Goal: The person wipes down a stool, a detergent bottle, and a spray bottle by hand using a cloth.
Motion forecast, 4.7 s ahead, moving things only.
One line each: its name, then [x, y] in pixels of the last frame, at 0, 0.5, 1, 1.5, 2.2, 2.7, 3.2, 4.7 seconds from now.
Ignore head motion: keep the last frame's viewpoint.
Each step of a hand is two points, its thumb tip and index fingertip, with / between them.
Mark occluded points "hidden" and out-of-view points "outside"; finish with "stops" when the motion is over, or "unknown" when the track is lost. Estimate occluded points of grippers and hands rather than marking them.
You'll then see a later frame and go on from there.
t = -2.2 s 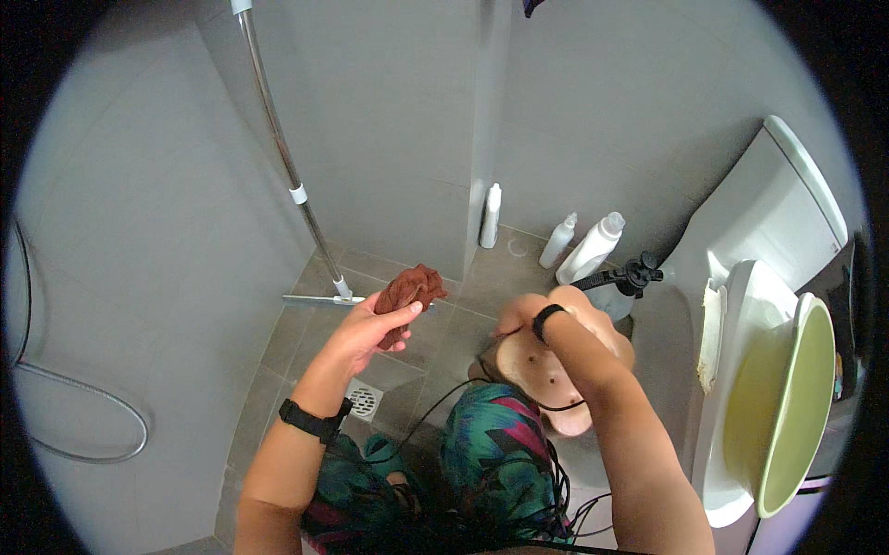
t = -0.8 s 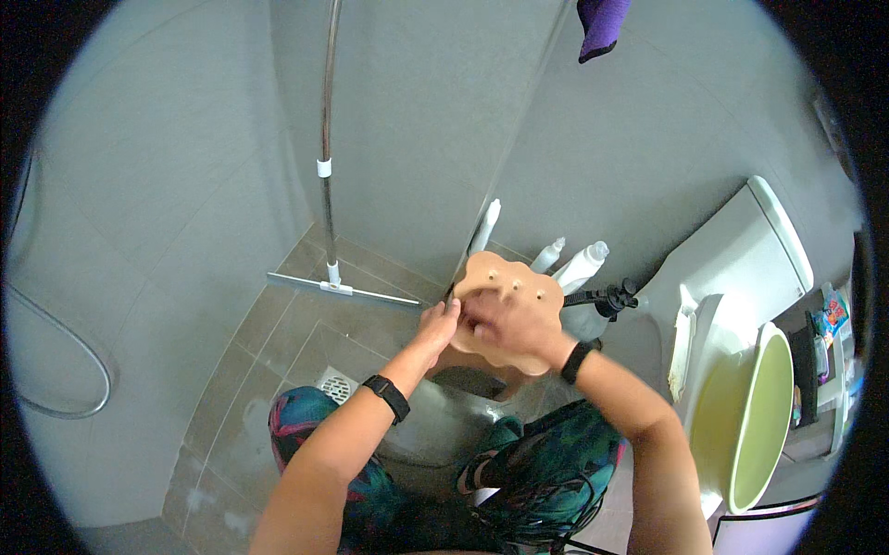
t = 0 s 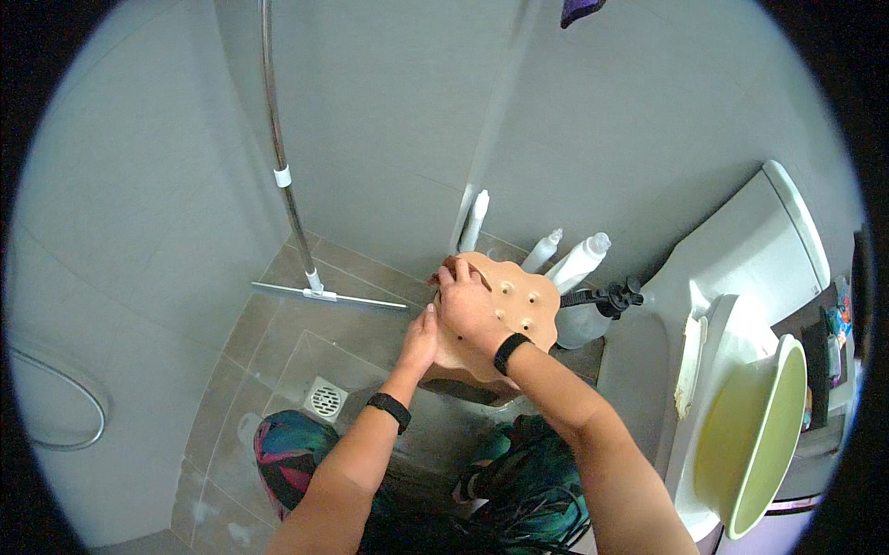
brown cloth: [451, 275] [501, 317] [529, 284] [529, 275] [502, 354] [546, 276] [544, 302] [520, 355]
left hand: [431, 305]/[435, 310] [429, 304]/[437, 311] [428, 308]/[436, 316] [430, 310]/[440, 317] [450, 312]/[446, 309] [456, 321]/[445, 308] [455, 320]/[447, 309] [430, 309]/[441, 319]
right hand: [454, 289]/[450, 269] [494, 337]/[497, 316] [517, 302]/[526, 283] [523, 282]/[529, 269] [507, 377]/[505, 353] [545, 287]/[552, 275] [546, 314]/[551, 299] [522, 379]/[519, 355]

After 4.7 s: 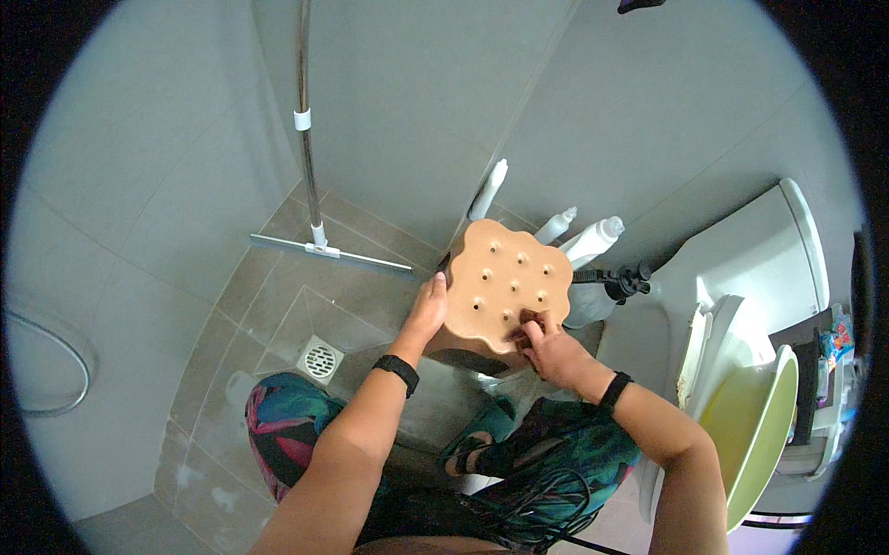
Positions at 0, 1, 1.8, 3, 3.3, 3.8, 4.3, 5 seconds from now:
peach plastic stool: [504, 289] [504, 290] [505, 314] [207, 330] stops
brown cloth: [526, 327] [443, 267] [586, 317] [525, 296] [509, 281] [480, 275] [444, 232] [513, 243]
left hand: [438, 273]/[447, 284] [443, 276]/[457, 276] [478, 318]/[468, 305] [186, 361]/[188, 366] [227, 298]/[207, 295] [467, 276]/[464, 273] [387, 174]/[429, 169] [466, 189]/[482, 197]
right hand: [527, 353]/[525, 328] [446, 291]/[454, 269] [574, 320]/[583, 297] [519, 294]/[519, 269] [521, 254]/[505, 247] [504, 246]/[498, 245] [489, 287]/[490, 245] [563, 235]/[557, 215]

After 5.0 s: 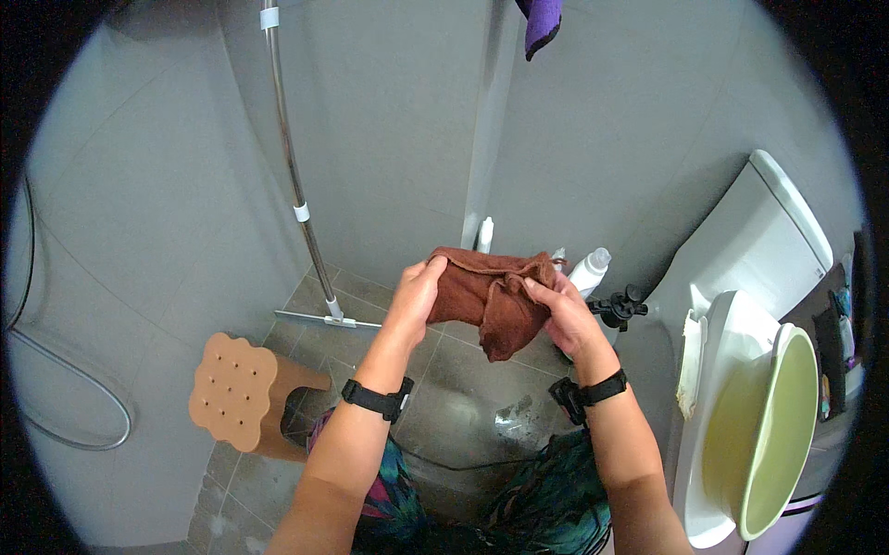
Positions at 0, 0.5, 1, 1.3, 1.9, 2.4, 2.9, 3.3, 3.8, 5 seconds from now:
brown cloth: [490, 294] [511, 294] [504, 306] [592, 353] [559, 384] [576, 370] [558, 342] [574, 333] [546, 315] [548, 325]
pump spray bottle with black top: [615, 314] [615, 314] [615, 314] [615, 314] [598, 326] [582, 317] [553, 300] [557, 323] [552, 287] [567, 296]
left hand: [442, 256]/[459, 259] [442, 249]/[462, 251] [545, 337]/[566, 322] [579, 374]/[605, 339] [579, 331]/[574, 305] [560, 339]/[556, 338] [531, 340]/[519, 333] [535, 363]/[526, 353] [522, 327]/[511, 326] [528, 342]/[519, 339]
right hand: [532, 279]/[528, 261] [590, 290]/[568, 277] [513, 338]/[498, 325] [581, 348]/[563, 325] [558, 382]/[543, 347] [574, 366]/[568, 340] [574, 324]/[592, 302] [590, 299]/[583, 285] [512, 362]/[536, 333] [543, 344]/[562, 319]

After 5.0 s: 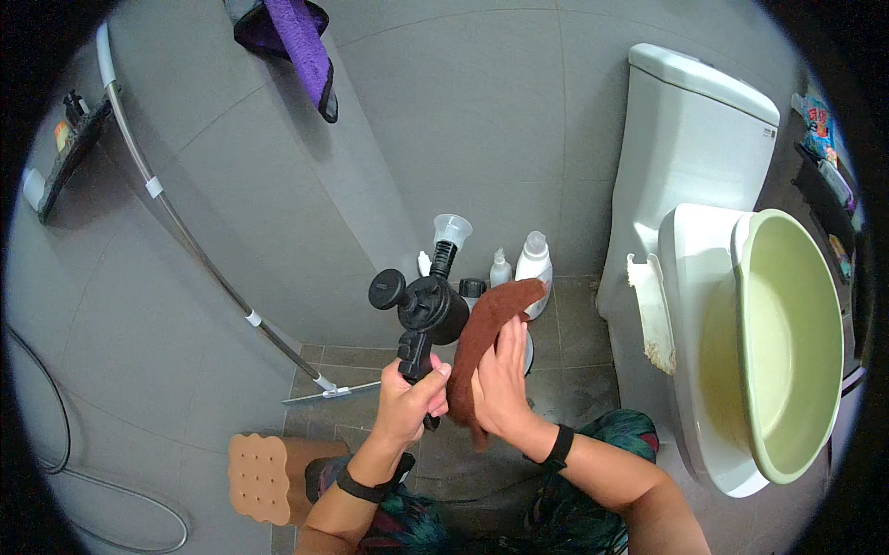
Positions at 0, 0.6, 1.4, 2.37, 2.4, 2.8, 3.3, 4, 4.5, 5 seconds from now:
brown cloth: [482, 337] [488, 321] [506, 342] [503, 341] [506, 338] [510, 343] [501, 321] [477, 403] [501, 346] [493, 353]
pump spray bottle with black top: [447, 316] [461, 313] [454, 319] [464, 319] [466, 319] [486, 363] [481, 354] [432, 316] [483, 364] [512, 391]
left hand: [447, 366]/[439, 365] [462, 372]/[453, 368] [446, 377]/[436, 377] [468, 381]/[460, 377] [471, 382]/[462, 376] [498, 398]/[488, 380] [437, 336]/[483, 348] [417, 332]/[430, 344] [473, 397]/[461, 389] [497, 415]/[482, 410]
right hand: [483, 356]/[495, 325] [476, 353]/[498, 319] [505, 299]/[497, 298] [478, 362]/[492, 304] [480, 358]/[494, 297] [513, 300]/[515, 306] [522, 319]/[510, 306] [498, 353]/[481, 361] [496, 318]/[477, 295] [493, 305]/[504, 340]

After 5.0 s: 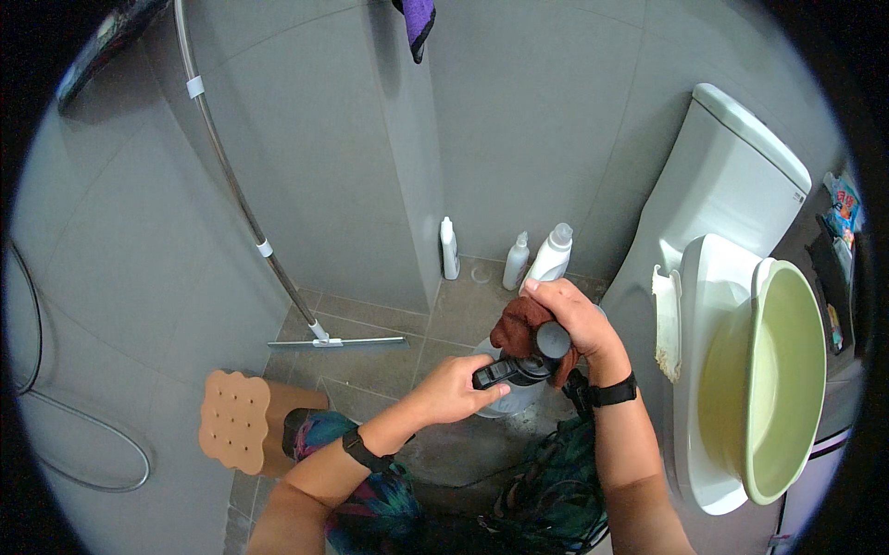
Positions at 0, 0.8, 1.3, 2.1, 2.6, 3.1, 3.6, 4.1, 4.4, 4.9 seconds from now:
brown cloth: [521, 326] [489, 317] [529, 356] [555, 354] [492, 323] [508, 373] [519, 351] [514, 429] [519, 430] [511, 440]
pump spray bottle with black top: [520, 370] [467, 288] [476, 320] [480, 341] [443, 289] [467, 294] [460, 287] [524, 322] [565, 336] [593, 343]
left hand: [507, 390]/[490, 384] [466, 338]/[456, 335] [440, 370]/[426, 363] [420, 345]/[414, 342] [437, 308]/[427, 313] [444, 299]/[431, 304] [443, 310]/[428, 310] [506, 351]/[497, 342] [552, 358]/[547, 351] [582, 372]/[575, 360]
right hand: [532, 279]/[533, 316] [479, 346]/[494, 302] [511, 290]/[495, 298] [534, 307]/[523, 335] [446, 365]/[444, 333] [476, 402]/[476, 391] [525, 310]/[525, 301] [471, 455]/[462, 449] [477, 462]/[470, 455] [465, 471]/[459, 463]

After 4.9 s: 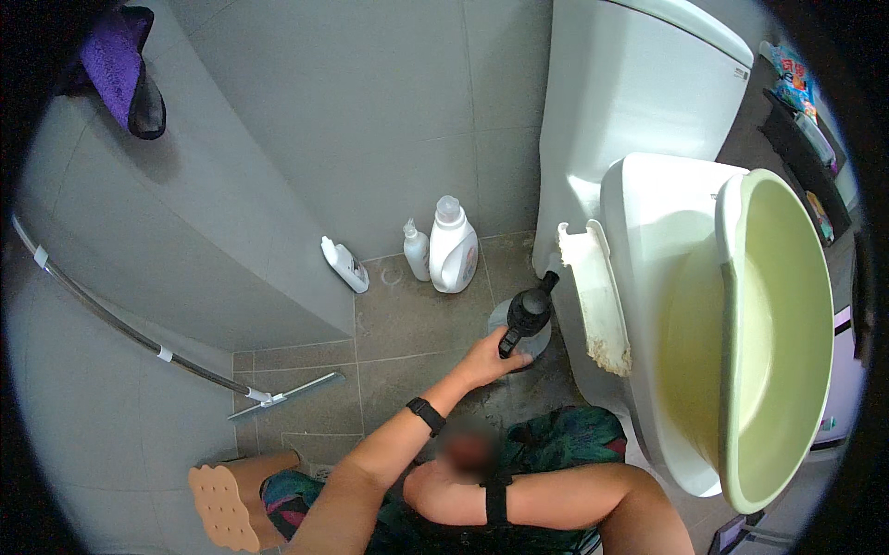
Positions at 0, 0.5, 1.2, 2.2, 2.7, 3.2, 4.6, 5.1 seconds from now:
brown cloth: [469, 451] [467, 453] [418, 462] [320, 346] [360, 358] [356, 370] [344, 374] [351, 333]
large white detergent bottle: [453, 248] [455, 246] [379, 306] [265, 382] [313, 389] [317, 392] [236, 371] [336, 403]
left hand: [523, 357]/[512, 342] [452, 266]/[432, 252] [357, 306]/[350, 296] [262, 400]/[251, 372] [313, 409]/[306, 379] [310, 410]/[300, 378] [254, 396]/[243, 410] [331, 433]/[333, 397]
right hand: [430, 498]/[424, 490] [411, 502]/[410, 495] [383, 440]/[386, 428] [327, 350]/[311, 303] [349, 313]/[340, 298] [344, 331]/[330, 307] [338, 407]/[330, 359] [359, 319]/[332, 287]

